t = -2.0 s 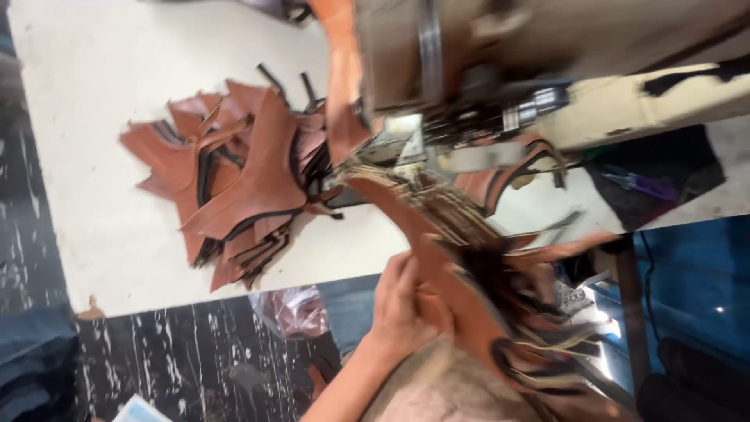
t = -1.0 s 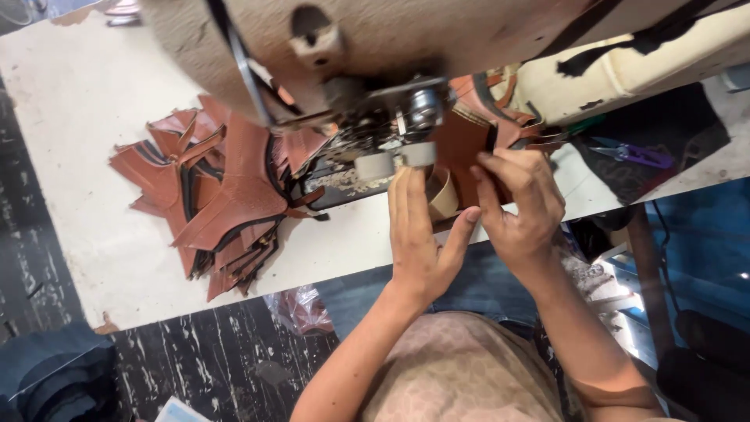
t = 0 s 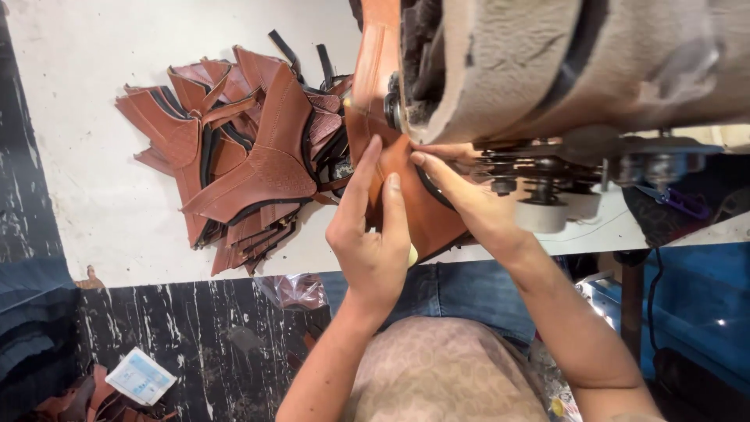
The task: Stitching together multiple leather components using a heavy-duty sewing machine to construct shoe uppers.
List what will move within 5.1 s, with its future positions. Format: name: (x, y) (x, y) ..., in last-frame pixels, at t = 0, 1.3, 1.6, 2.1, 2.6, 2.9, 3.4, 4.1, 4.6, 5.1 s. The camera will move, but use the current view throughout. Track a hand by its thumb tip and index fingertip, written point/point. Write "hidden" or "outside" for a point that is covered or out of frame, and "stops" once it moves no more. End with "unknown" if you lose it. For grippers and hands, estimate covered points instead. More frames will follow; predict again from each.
brown leather shoe upper: (410, 205) (344, 142) (342, 136) (340, 125) (382, 177) (366, 154) (392, 179) (369, 74) stops
brown leather shoe upper: hidden hidden hidden hidden hidden hidden hidden (430, 211) (403, 197) (385, 164)
left hand: (391, 182)/(373, 142) (350, 124)/(352, 104) (357, 98)/(330, 85) (361, 156)/(362, 144) (381, 185)/(372, 167) (411, 222)/(357, 179) (395, 187)/(358, 146) (424, 212)/(390, 174) (380, 166)/(375, 132) (380, 199)/(381, 174)
right hand: (429, 169)/(421, 149) (424, 194)/(410, 167) (428, 206)/(403, 178) (451, 205)/(435, 217) (435, 207)/(419, 178) (438, 197)/(420, 151) (454, 203)/(442, 201) (461, 203)/(465, 170) (478, 150)/(447, 121) (439, 188)/(424, 171)

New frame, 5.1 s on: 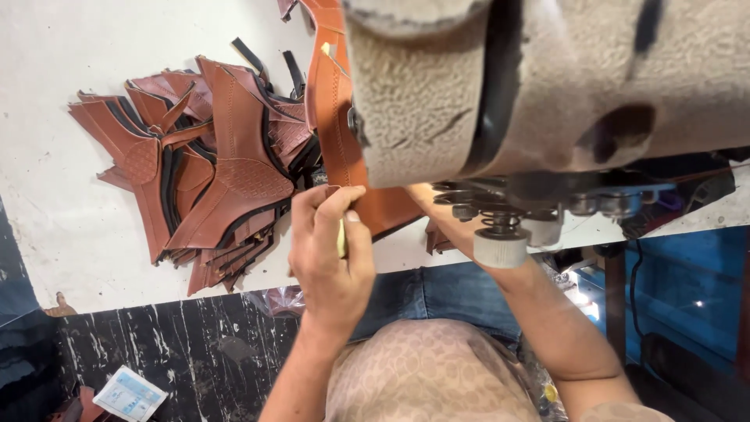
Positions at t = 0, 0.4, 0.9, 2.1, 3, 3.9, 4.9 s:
brown leather shoe upper: (357, 176) (353, 164) hidden (350, 166) (321, 109) (342, 43) (342, 43)
brown leather shoe upper: hidden hidden hidden hidden hidden (385, 205) (354, 164)
left hand: (353, 213)/(351, 189) (342, 159)/(336, 135) (340, 90)/(335, 60) (385, 213)/(329, 172) (342, 172)/(308, 108) (369, 196)/(352, 153) (351, 181)/(335, 163)
right hand: (418, 196)/(403, 177) (413, 186)/(399, 165) (415, 213)/(404, 194) (443, 180)/(415, 152) (455, 183)/(447, 159) (430, 199)/(407, 181) (408, 185)/(407, 193)

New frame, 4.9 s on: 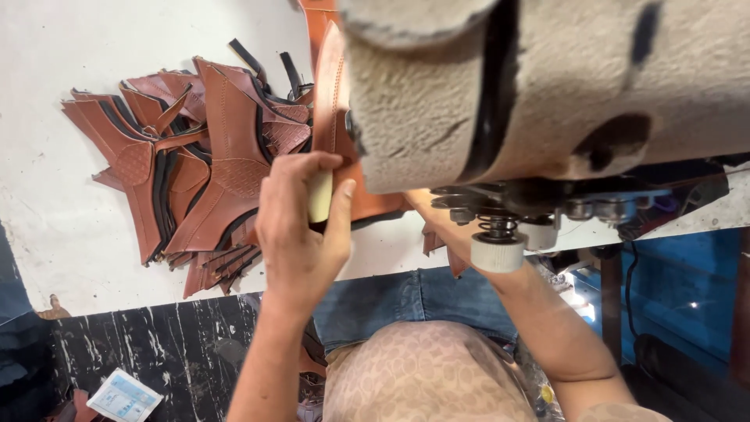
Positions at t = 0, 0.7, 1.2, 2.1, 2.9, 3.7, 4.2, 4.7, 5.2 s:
brown leather shoe upper: (349, 164) (330, 131) (314, 135) (342, 168) (329, 75) (337, 44) stops
brown leather shoe upper: hidden hidden hidden hidden hidden (390, 207) (361, 178) (378, 202) (380, 205)
left hand: (346, 182)/(330, 163) (331, 95)/(329, 63) (323, 151)/(319, 140) (391, 230)/(323, 189) (346, 178)/(307, 117) (363, 182)/(349, 141) (392, 190)/(369, 196) (358, 224)/(363, 219) (359, 220)/(360, 220)
right hand: (405, 184)/(404, 193) (420, 214)/(406, 178) (426, 213)/(426, 224) (422, 208)/(391, 169) (450, 203)/(439, 185) (472, 166)/(420, 146) (418, 197)/(400, 177) (427, 214)/(416, 200) (418, 228)/(421, 222)

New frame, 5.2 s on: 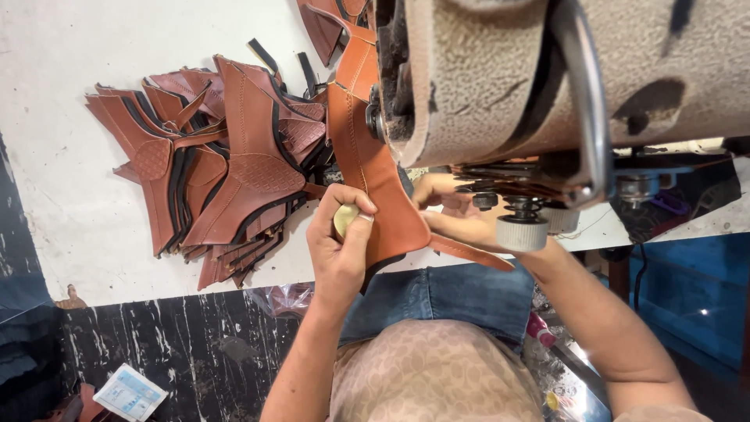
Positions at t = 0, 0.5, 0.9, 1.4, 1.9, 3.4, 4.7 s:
brown leather shoe upper: (384, 202) (378, 194) (365, 194) (376, 187) (365, 176) (325, 171) (349, 80)
left hand: (364, 215)/(366, 215) (360, 228)/(363, 214) (362, 220)/(350, 210) (367, 209)/(357, 193) (352, 182)/(344, 163) (341, 190)/(329, 187) (346, 155)/(329, 108)
right hand: (421, 224)/(423, 219) (433, 204)/(429, 179) (423, 213)/(416, 203) (422, 218)/(425, 211) (415, 211)/(418, 215) (432, 187)/(430, 180) (462, 193)/(445, 172)

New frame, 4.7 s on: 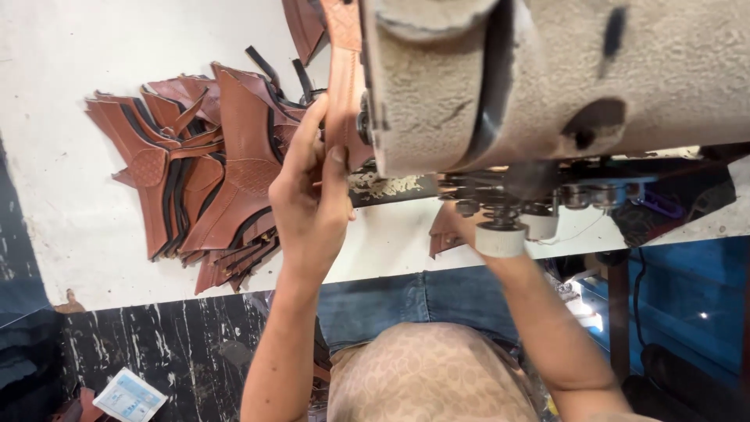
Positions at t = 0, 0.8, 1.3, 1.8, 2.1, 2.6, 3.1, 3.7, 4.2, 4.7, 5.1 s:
brown leather shoe upper: hidden (378, 234) (377, 215) (371, 175) (368, 158) (350, 127) (329, 99) (362, 174) (340, 145) (332, 109) (334, 73)
left hand: (341, 153)/(324, 104) (371, 224)/(336, 192) (354, 178)/(343, 151) (377, 219)/(364, 228) (357, 186)/(346, 165) (345, 114)/(345, 93) (325, 123)/(321, 112) (366, 192)/(356, 178) (376, 230)/(329, 190) (342, 183)/(311, 129) (370, 214)/(333, 175)
right hand: (459, 193)/(443, 171) (417, 216)/(423, 172) (397, 177)/(392, 158) (432, 194)/(408, 169) (427, 190)/(415, 172) (417, 200)/(399, 168) (464, 193)/(453, 166) (429, 210)/(412, 175) (423, 208)/(388, 161) (420, 202)/(404, 162) (418, 219)/(419, 187)

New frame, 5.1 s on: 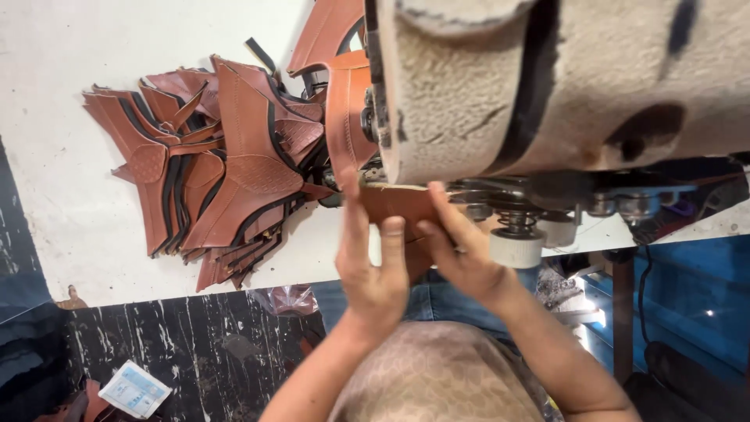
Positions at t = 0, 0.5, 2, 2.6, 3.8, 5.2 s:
brown leather shoe upper: (401, 220) (393, 205) (339, 102) (314, 143) (342, 82) (351, 46)
left hand: (378, 213)/(341, 173) (365, 171)/(353, 134) (345, 85)/(349, 56) (338, 169)/(333, 161) (364, 194)/(323, 136) (392, 182)/(383, 178)
right hand: (425, 216)/(427, 184) (462, 174)/(421, 153) (427, 215)/(410, 185) (446, 194)/(455, 171) (458, 200)/(451, 169) (426, 193)/(411, 158)

